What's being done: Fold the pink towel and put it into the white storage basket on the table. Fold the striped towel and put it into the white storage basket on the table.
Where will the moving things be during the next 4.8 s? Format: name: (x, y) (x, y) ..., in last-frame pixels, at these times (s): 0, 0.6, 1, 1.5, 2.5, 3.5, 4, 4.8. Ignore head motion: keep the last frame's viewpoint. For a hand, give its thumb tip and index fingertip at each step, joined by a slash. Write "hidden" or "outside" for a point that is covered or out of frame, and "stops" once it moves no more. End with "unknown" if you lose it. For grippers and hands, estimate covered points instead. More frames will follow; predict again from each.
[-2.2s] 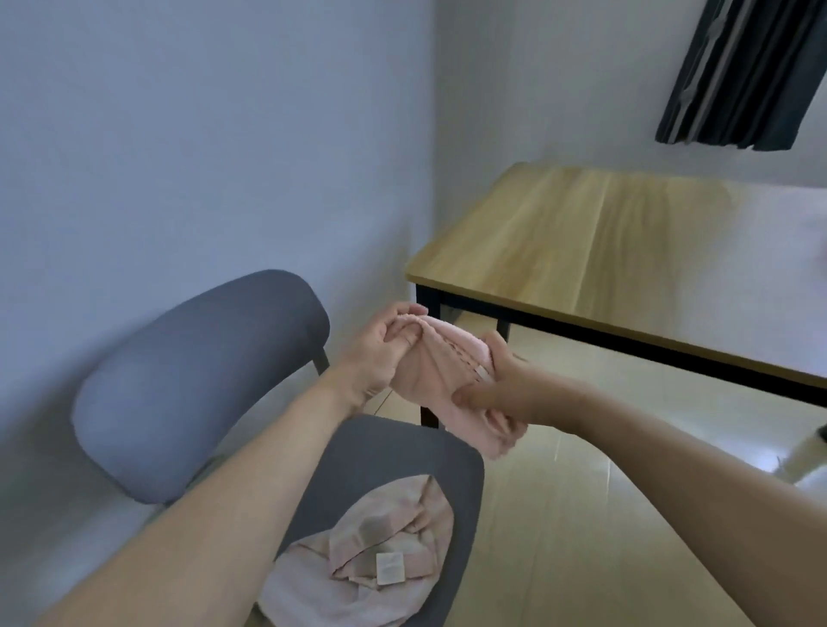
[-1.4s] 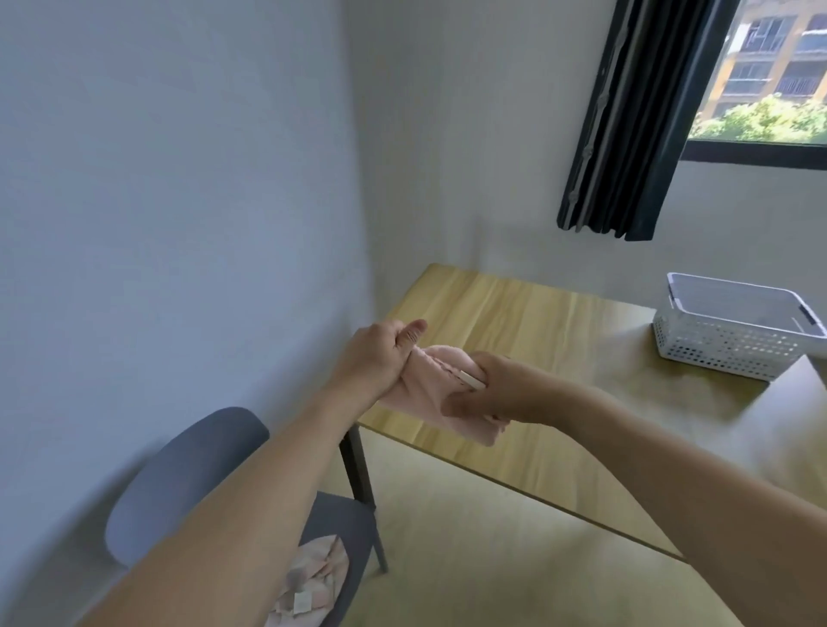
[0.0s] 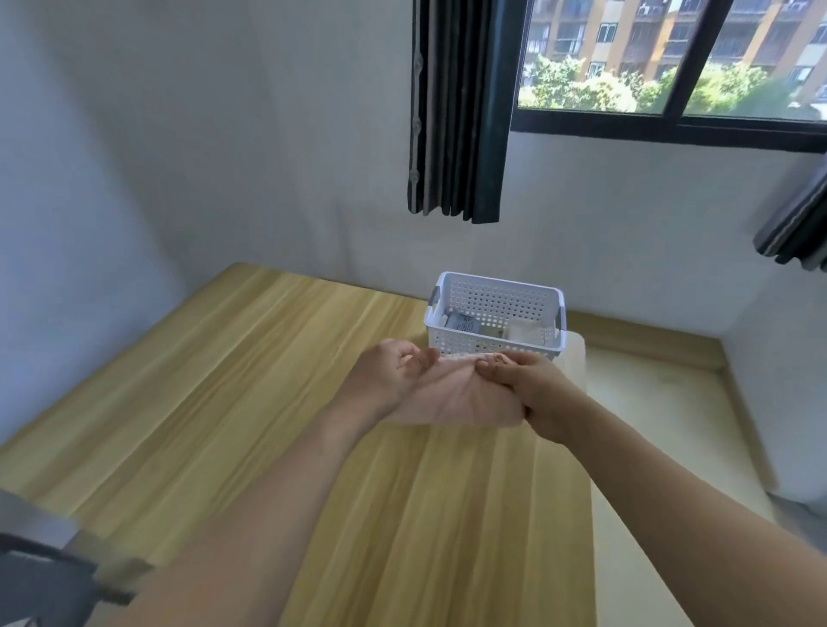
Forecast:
plain pink towel: (455, 393) (551, 327) (507, 282) (494, 344) (493, 329) (493, 329) hidden hidden
left hand: (441, 349)/(422, 376) (533, 328)/(527, 328) (494, 292)/(495, 286) (473, 341)/(469, 348) (481, 352)/(470, 332) (197, 559)/(177, 499) outside outside
right hand: (476, 366)/(470, 366) (546, 256)/(556, 281) (512, 252)/(507, 259) (498, 311)/(495, 314) (528, 314)/(522, 293) (308, 547)/(313, 471) outside outside

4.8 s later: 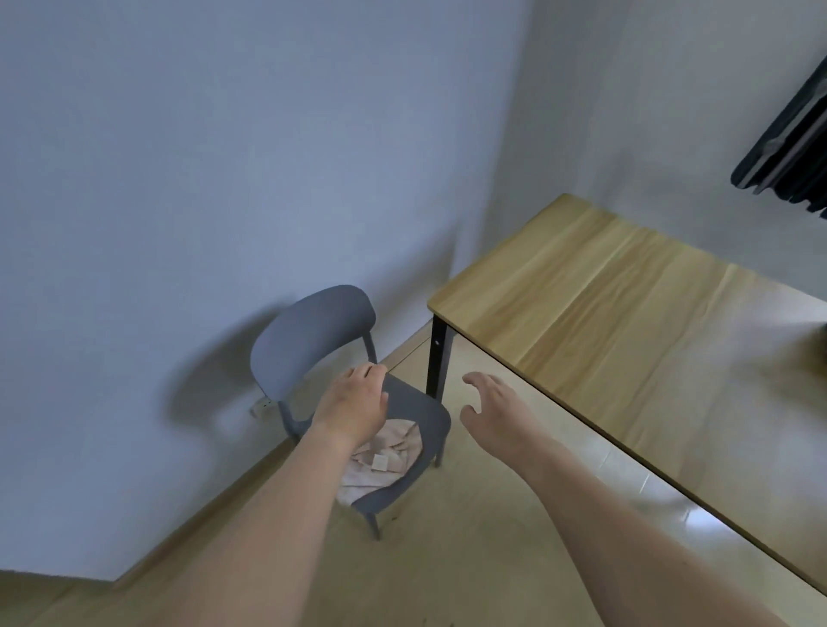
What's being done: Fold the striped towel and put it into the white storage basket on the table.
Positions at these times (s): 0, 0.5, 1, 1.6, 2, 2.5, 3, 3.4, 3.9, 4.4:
pink and white striped towel: (381, 460) (381, 460) (364, 468) (349, 474) (301, 521) (315, 511) (326, 486) (349, 519) (365, 495) (375, 476)
left hand: (384, 388)/(384, 363) (356, 411)/(362, 406) (367, 446)/(367, 438) (333, 430)/(337, 432) (260, 446)/(261, 454) (260, 416)/(277, 419) (269, 438)/(278, 446) (307, 520)/(317, 529) (344, 446)/(344, 451) (367, 430)/(366, 427)
right hand: (466, 403)/(464, 373) (404, 414)/(402, 398) (388, 437)/(385, 433) (403, 436)/(403, 432) (400, 475)/(396, 465) (405, 459)/(394, 456) (426, 469)/(425, 441) (413, 543)/(421, 538) (417, 485)/(417, 485) (433, 483)/(426, 484)

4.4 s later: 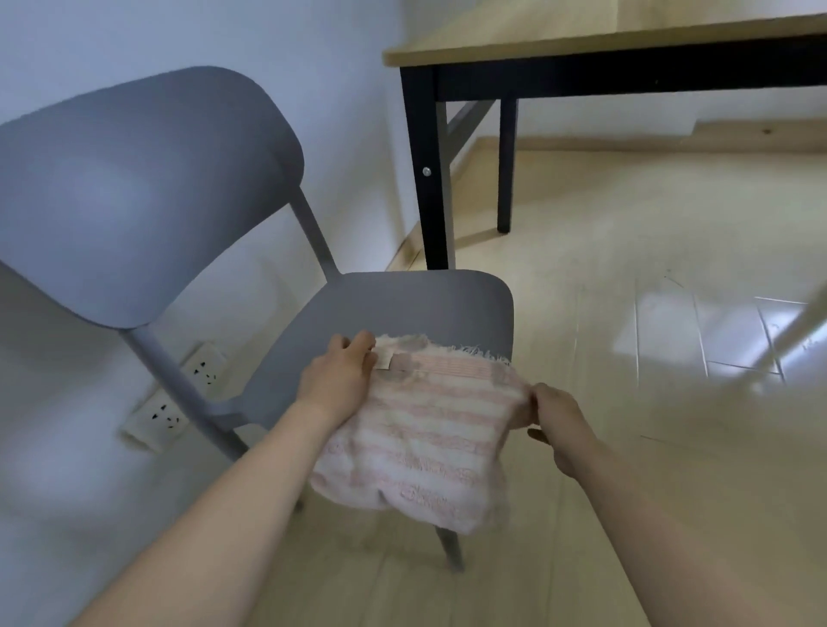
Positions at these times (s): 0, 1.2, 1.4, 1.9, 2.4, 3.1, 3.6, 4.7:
pink and white striped towel: (420, 433) (414, 397) (383, 369) (378, 375) (372, 381) (413, 391) (396, 374) (392, 375)
left hand: (370, 348)/(365, 348) (282, 328)/(278, 332) (256, 329)/(249, 325) (355, 376)/(334, 343) (281, 432)/(293, 448) (348, 381)/(321, 352) (371, 391)/(322, 380) (339, 365)/(309, 342)
right hand: (535, 392)/(524, 399) (490, 286)/(477, 296) (451, 261)/(428, 260) (410, 335)/(412, 304) (466, 346)/(497, 351) (482, 320)/(504, 332) (448, 263)/(448, 261) (429, 303)/(444, 306)

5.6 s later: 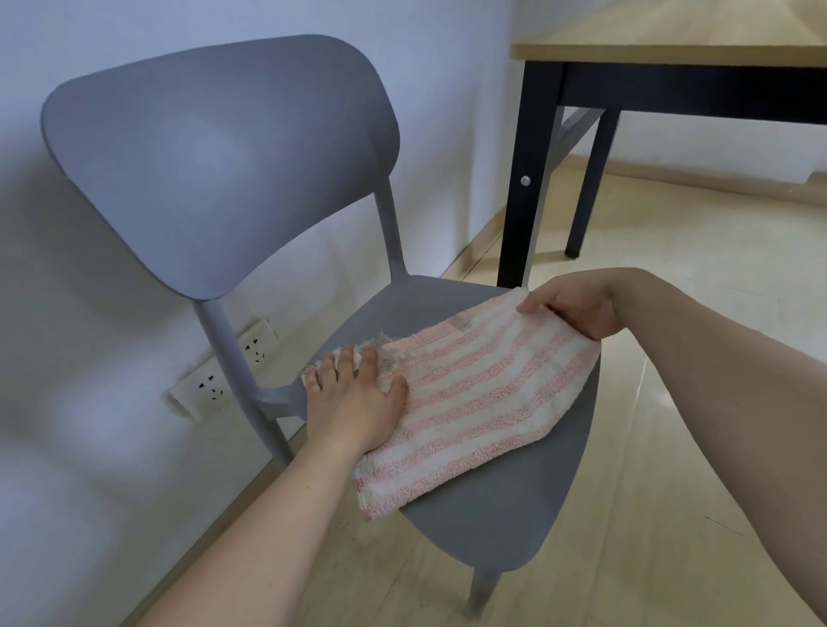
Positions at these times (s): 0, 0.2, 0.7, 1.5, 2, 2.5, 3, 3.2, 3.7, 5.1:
pink and white striped towel: (459, 398) (460, 392) (464, 388) (453, 398) (446, 382) (451, 388) (458, 427) (461, 452) (482, 461) (493, 438)
left hand: (397, 372)/(370, 343) (397, 371)/(370, 342) (396, 370)/(370, 339) (395, 373)/(355, 342) (389, 392)/(349, 358) (359, 433)/(357, 374) (323, 458)/(356, 432) (326, 480)/(352, 476) (406, 393)/(410, 389) (481, 360)/(485, 355)
right hand: (518, 320)/(517, 337) (521, 318)/(520, 334) (531, 312)/(545, 318) (535, 300)/(530, 296) (452, 345)/(462, 308) (459, 491)/(442, 447) (442, 597)/(458, 520) (486, 579)/(496, 577) (609, 428)/(601, 459) (559, 393)/(565, 406)

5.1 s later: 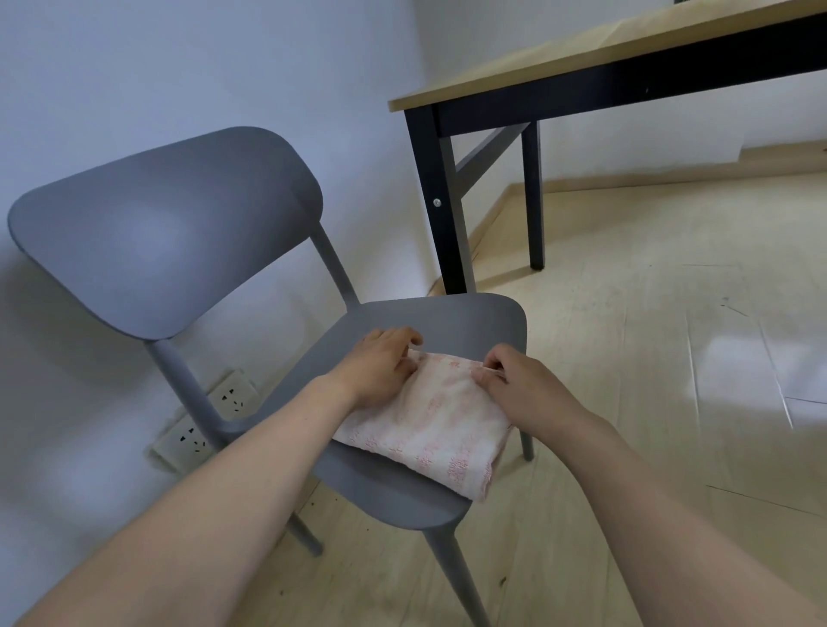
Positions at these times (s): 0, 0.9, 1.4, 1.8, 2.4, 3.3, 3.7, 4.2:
pink and white striped towel: (433, 420) (435, 417) (414, 404) (416, 408) (413, 416) (417, 399) (434, 400) (448, 403)
left hand: (413, 354)/(419, 350) (385, 338)/(392, 327) (447, 486)/(410, 388) (372, 464)/(404, 435) (406, 461)/(409, 459) (354, 384)/(349, 397) (410, 393)/(403, 375) (424, 387)/(425, 355)
right hand: (476, 364)/(487, 376) (481, 353)/(497, 376) (481, 383)/(463, 369) (496, 394)/(466, 404) (452, 401)/(458, 398) (456, 351)/(473, 373) (478, 374)/(486, 355) (473, 348)/(495, 356)

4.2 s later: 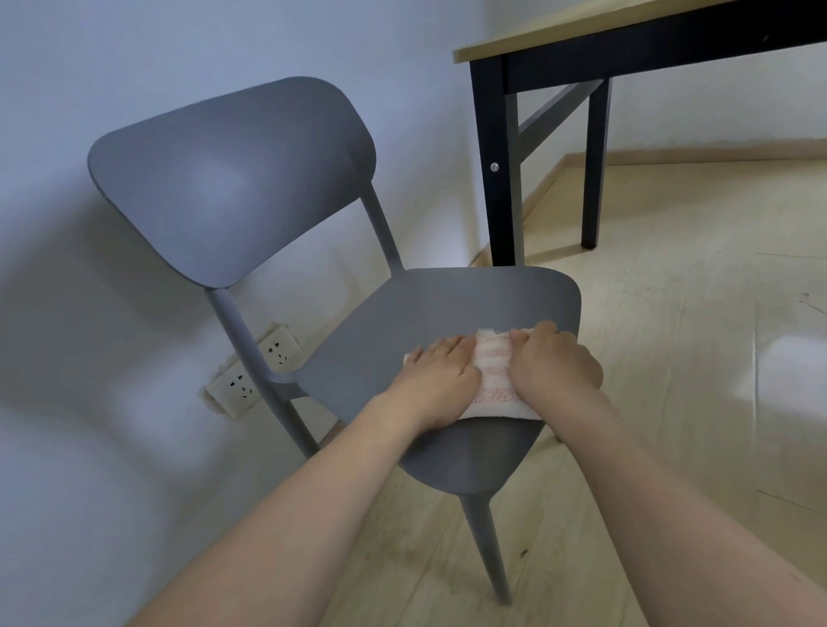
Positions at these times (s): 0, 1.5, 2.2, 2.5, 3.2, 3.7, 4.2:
pink and white striped towel: (491, 378) (465, 370) outside hidden hidden hidden hidden
left hand: (469, 359)/(471, 326) (412, 311)/(408, 346) outside unknown
right hand: (523, 324)/(544, 334) (491, 292)/(498, 326) outside unknown

